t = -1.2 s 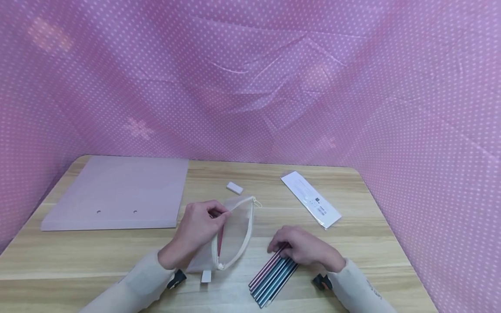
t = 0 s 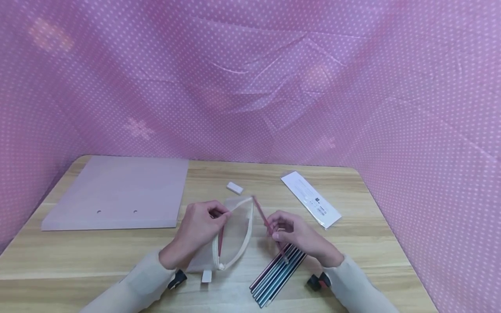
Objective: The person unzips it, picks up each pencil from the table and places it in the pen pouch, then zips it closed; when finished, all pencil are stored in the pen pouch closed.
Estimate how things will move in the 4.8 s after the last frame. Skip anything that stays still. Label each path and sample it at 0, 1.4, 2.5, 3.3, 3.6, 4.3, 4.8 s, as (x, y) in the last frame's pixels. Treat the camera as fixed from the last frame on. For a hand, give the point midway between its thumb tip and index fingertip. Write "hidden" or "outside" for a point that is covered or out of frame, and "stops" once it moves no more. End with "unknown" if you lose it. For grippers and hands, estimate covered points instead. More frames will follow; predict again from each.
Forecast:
red striped pencil: (270, 229) (241, 229) (249, 235) (240, 232) (237, 232) hidden hidden
left hand: (226, 215) (227, 215) (226, 214) (233, 219) (238, 224) (228, 215) (227, 214)
right hand: (265, 231) (234, 234) (244, 229) (234, 227) (232, 230) (233, 225) (251, 215)

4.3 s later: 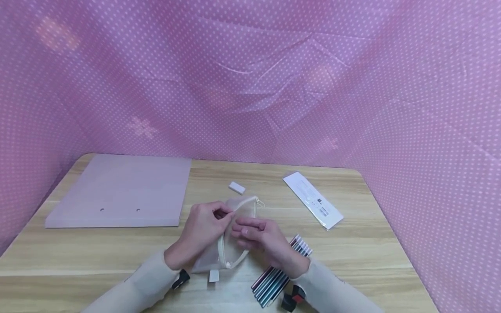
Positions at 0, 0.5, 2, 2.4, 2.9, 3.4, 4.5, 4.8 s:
red striped pencil: (272, 267) (272, 267) (272, 267) (274, 264) (274, 256) (276, 234) (255, 235) (249, 233)
right hand: (235, 224) (254, 214) (276, 253) (278, 255) (275, 251) (272, 234) (248, 228) (243, 226)

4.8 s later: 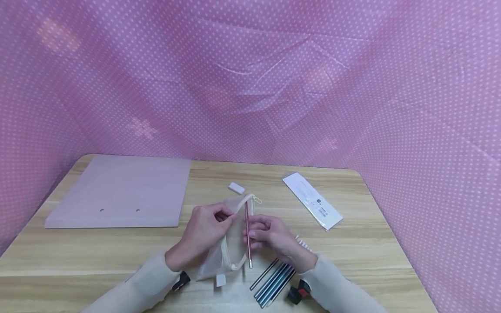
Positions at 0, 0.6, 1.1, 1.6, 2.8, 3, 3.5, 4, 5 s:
red striped pencil: (248, 233) (239, 234) (238, 236) hidden hidden hidden hidden hidden hidden
black striped pencil: (274, 263) (274, 263) (274, 263) (274, 263) (274, 263) (274, 263) (274, 263) (276, 266) (279, 245)
right hand: (243, 227) (235, 227) (233, 228) (235, 225) (272, 213) (277, 216) (273, 256) (276, 260) (274, 244)

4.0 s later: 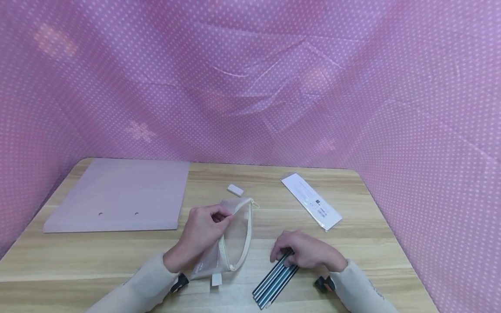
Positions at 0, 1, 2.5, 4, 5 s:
black striped pencil: (275, 267) (277, 245) (255, 233) (234, 237) hidden
right hand: (275, 261) (273, 245) (248, 225) (230, 226) (237, 219)

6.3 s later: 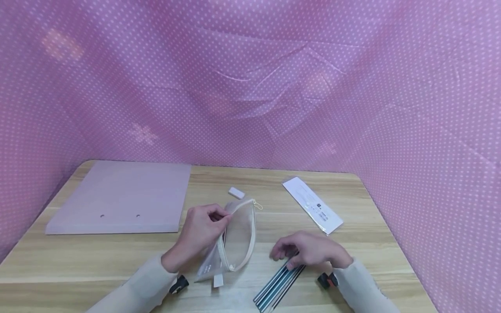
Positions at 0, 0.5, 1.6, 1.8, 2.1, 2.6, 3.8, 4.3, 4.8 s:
black striped pencil: (277, 272) (277, 272) (276, 262) (278, 262) (278, 262) (280, 256) (269, 238) (259, 236) (247, 236)
right hand: (275, 261) (283, 271) (281, 262) (280, 261) (280, 261) (278, 254) (262, 237) (252, 229) (239, 228)

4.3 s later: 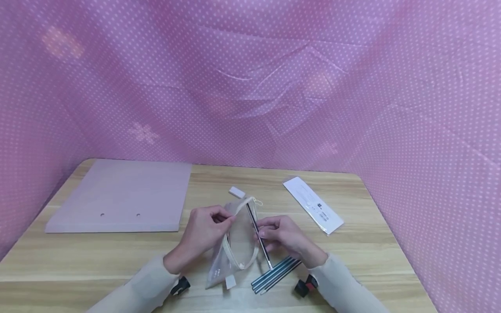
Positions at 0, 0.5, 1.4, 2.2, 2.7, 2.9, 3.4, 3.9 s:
black striped pencil: (260, 237) (247, 237) (242, 236) (241, 241) (237, 241) hidden hidden hidden
right hand: (252, 229) (240, 228) (236, 229) (235, 232) (236, 232) (237, 229) (244, 220) (263, 214)

